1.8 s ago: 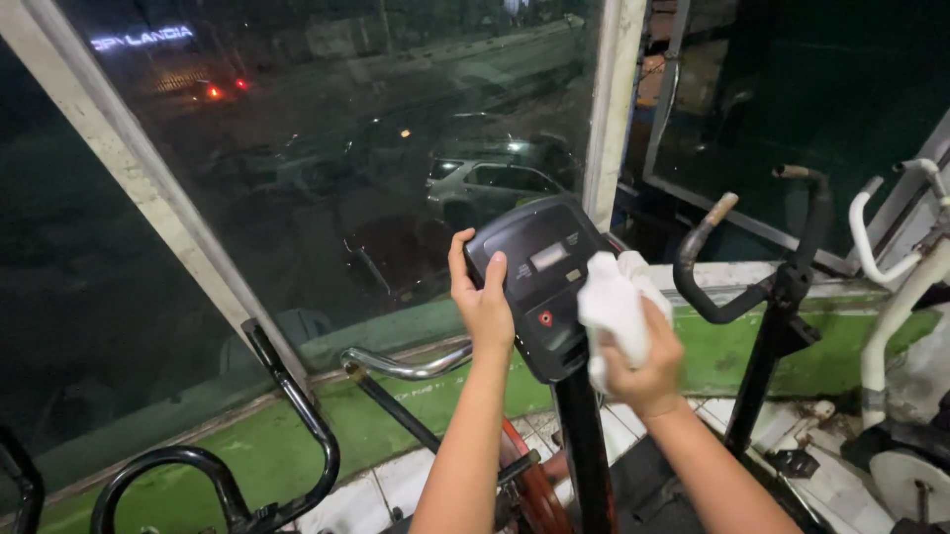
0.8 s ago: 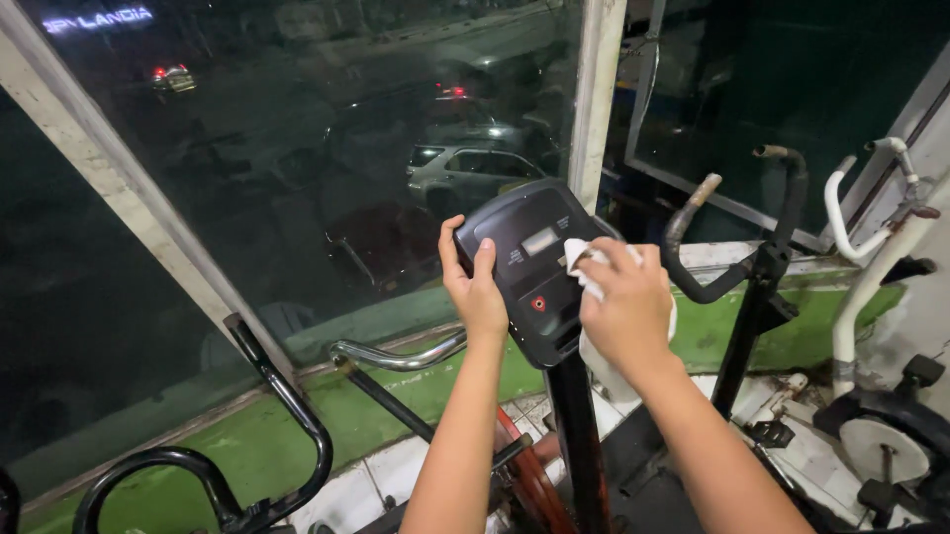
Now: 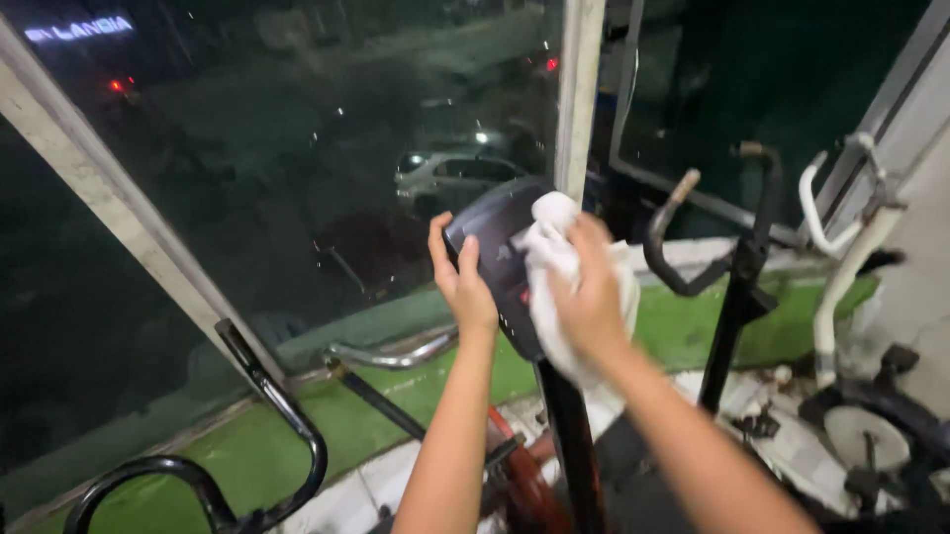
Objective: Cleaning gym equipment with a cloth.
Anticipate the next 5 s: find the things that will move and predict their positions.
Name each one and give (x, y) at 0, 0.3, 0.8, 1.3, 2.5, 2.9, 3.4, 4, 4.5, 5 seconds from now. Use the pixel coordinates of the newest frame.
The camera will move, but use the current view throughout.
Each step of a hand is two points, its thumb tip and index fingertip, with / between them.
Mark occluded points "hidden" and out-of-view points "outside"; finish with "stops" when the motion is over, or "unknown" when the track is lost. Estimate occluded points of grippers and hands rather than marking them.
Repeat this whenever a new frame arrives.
white cleaning cloth: (572, 282) (552, 278) (534, 251) (559, 279) (635, 445) outside outside (368, 367) (356, 361) (326, 370)
left hand: (467, 242)/(452, 217) (449, 257)/(456, 232) (484, 259)/(473, 235) (462, 275)/(485, 269) (580, 431)/(562, 398) outside/(636, 477) outside/(578, 517) (436, 359)/(413, 322) (383, 379)/(357, 349) (305, 366)/(273, 357)
right hand: (542, 284)/(561, 246) (496, 292)/(484, 248) (492, 287)/(475, 249) (513, 333)/(530, 283) (627, 434)/(645, 387) (718, 515)/(715, 478) (656, 531)/(632, 497) (440, 413)/(425, 399) (393, 359)/(388, 329) (374, 334)/(381, 330)

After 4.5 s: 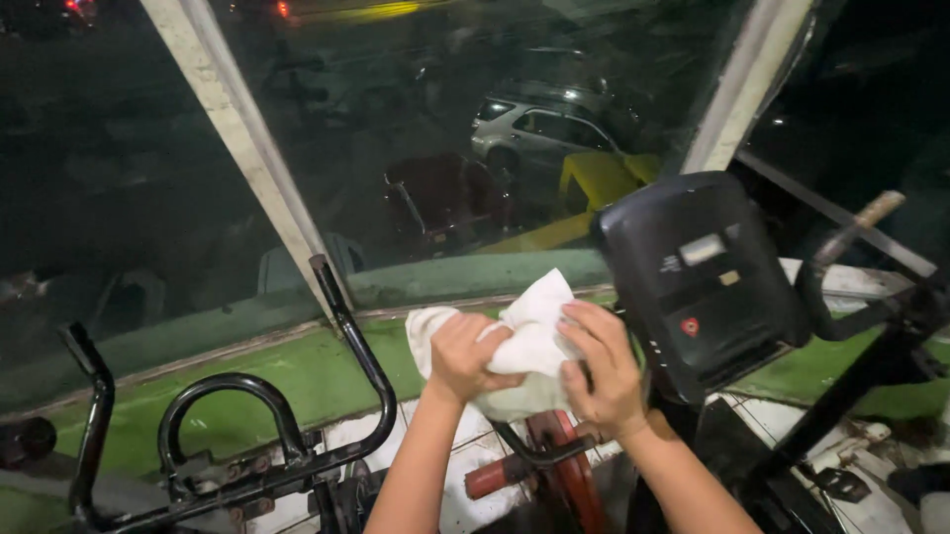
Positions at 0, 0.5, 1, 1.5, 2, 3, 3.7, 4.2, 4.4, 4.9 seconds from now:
white cleaning cloth: (512, 344) (454, 329) (495, 409) (458, 312) (585, 403) (684, 349) (675, 363) (701, 438) (686, 366) (688, 393)
left hand: (531, 367)/(508, 327) (434, 321)/(407, 305) (506, 403)/(464, 401) (455, 316)/(438, 287) (606, 417)/(606, 393) (654, 361)/(625, 349) (658, 360)/(626, 348) (664, 366)/(626, 346) (669, 368)/(624, 347) (655, 373)/(620, 357)
right hand: (562, 357)/(562, 322) (537, 320)/(539, 314) (534, 306)/(540, 303) (551, 314)/(556, 312) (616, 386)/(607, 351) (674, 346)/(673, 324) (670, 368)/(663, 320) (645, 330)/(637, 309) (702, 334)/(683, 322) (722, 357)/(689, 343)

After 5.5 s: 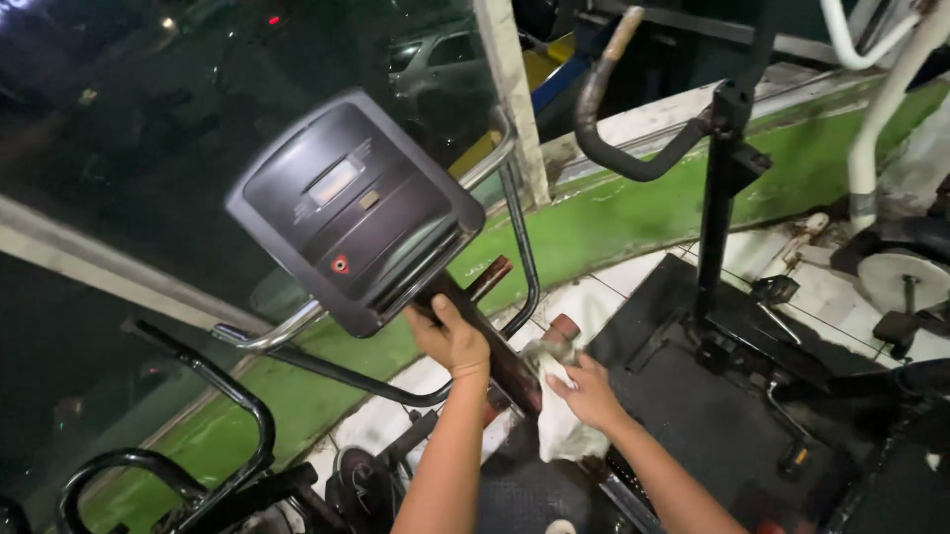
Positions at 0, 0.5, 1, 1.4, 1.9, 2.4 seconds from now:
white cleaning cloth: (564, 408) (550, 445) (510, 371) (583, 508) (571, 492) (560, 373)
left hand: (440, 294)/(417, 283) (444, 306)/(411, 294) (490, 405)/(453, 392) (480, 446)/(439, 437) (496, 458)/(426, 468) (507, 435)/(497, 413)
right hand: (543, 373)/(545, 355) (561, 398)/(564, 398) (511, 401)/(519, 375) (564, 448)/(570, 450) (559, 466)/(567, 472) (567, 384)/(568, 355)

